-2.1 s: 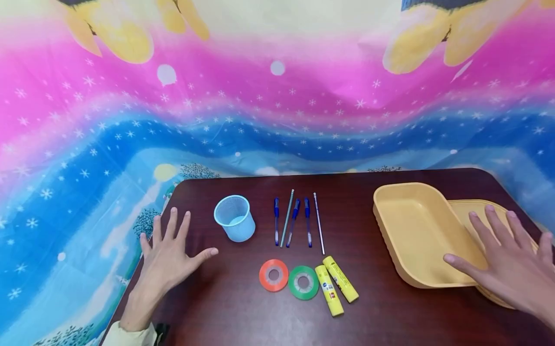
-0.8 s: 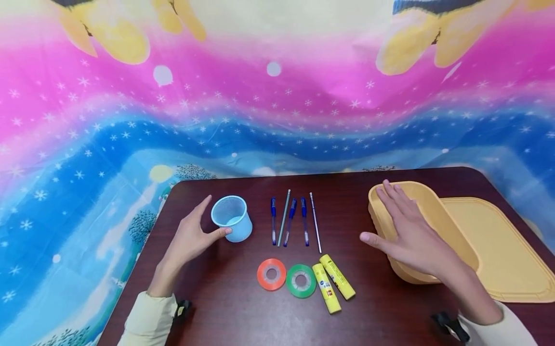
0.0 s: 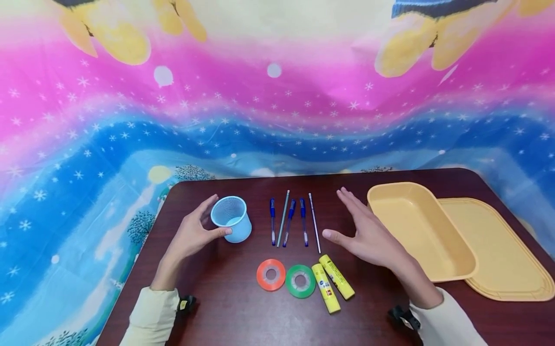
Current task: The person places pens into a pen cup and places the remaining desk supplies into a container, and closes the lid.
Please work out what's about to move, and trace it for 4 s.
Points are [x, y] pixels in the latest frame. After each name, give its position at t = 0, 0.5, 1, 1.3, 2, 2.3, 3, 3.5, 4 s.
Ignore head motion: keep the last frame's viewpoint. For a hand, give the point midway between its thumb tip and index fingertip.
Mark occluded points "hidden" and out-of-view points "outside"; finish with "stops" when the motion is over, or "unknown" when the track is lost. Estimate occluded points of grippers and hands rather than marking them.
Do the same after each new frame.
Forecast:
right hand: [334, 211] [324, 207] [318, 202] [314, 200] [316, 195] [315, 196] [314, 204] [314, 207] [316, 201]

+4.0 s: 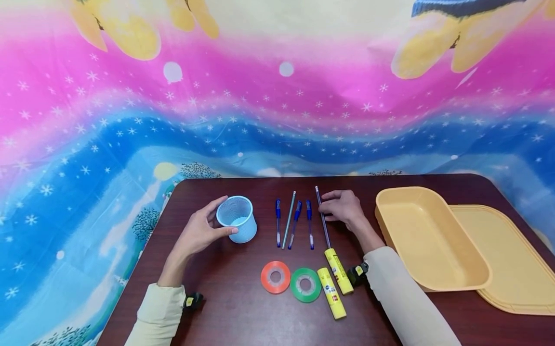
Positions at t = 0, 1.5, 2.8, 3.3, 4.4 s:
dark striped pencil: [323, 218] [298, 186] [262, 175] [252, 182] [248, 196]
right hand: [323, 203] [305, 171] [267, 164] [255, 173] [249, 188]

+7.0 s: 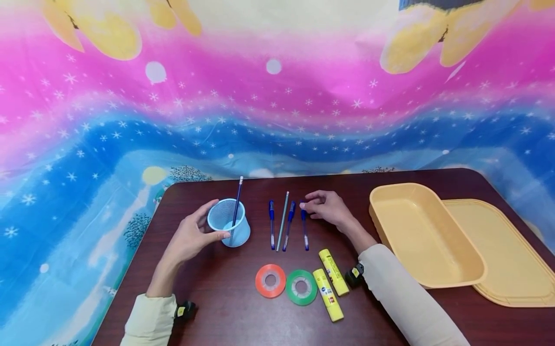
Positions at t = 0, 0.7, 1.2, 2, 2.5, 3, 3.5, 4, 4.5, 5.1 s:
blue capped pen: [304, 226] [304, 226] [306, 224] [307, 212] [305, 204] [289, 194] [270, 186] [256, 185] [247, 188] [241, 193]
right hand: [306, 201] [304, 214] [304, 214] [309, 198] [310, 190] [295, 182] [277, 176] [263, 175] [255, 176] [247, 181]

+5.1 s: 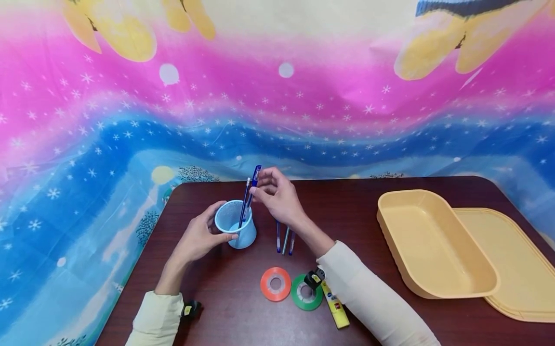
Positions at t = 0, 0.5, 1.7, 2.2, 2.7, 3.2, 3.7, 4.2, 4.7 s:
blue capped pen: [250, 195] [246, 201] [239, 212] stops
blue capped pen: [293, 234] [293, 234] [293, 234] [293, 234] [293, 234] [294, 231] [294, 230] [299, 231] [296, 214]
right hand: [256, 184] [249, 192] [282, 191] [298, 197] [301, 213] [300, 216] [299, 217] [300, 218] [299, 199]

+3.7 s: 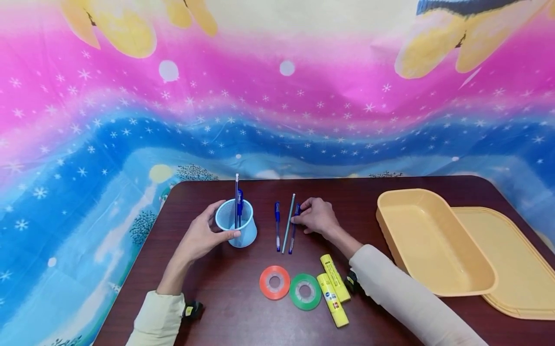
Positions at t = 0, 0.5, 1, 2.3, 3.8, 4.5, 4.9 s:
blue capped pen: [294, 229] [299, 229] [296, 212] [251, 200] [243, 211] stops
right hand: [299, 216] [299, 217] [299, 198] [258, 191] [289, 191] [298, 193] [296, 199]

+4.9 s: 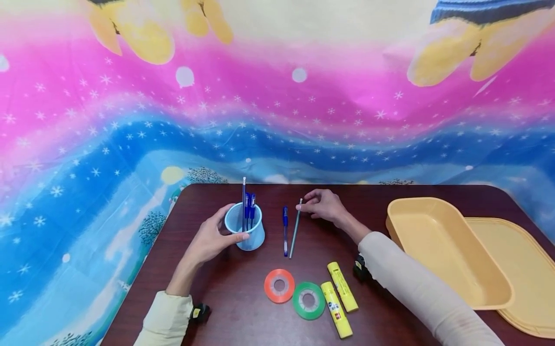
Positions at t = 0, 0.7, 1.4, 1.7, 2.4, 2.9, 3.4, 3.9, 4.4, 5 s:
green pencil: [296, 228] [295, 227] [304, 227] [302, 225] [297, 204] [291, 191] [282, 190] [276, 197] [275, 201] [279, 205]
right hand: [304, 203] [303, 208] [302, 208] [301, 201] [300, 182] [294, 173] [281, 172] [267, 182] [261, 188] [261, 193]

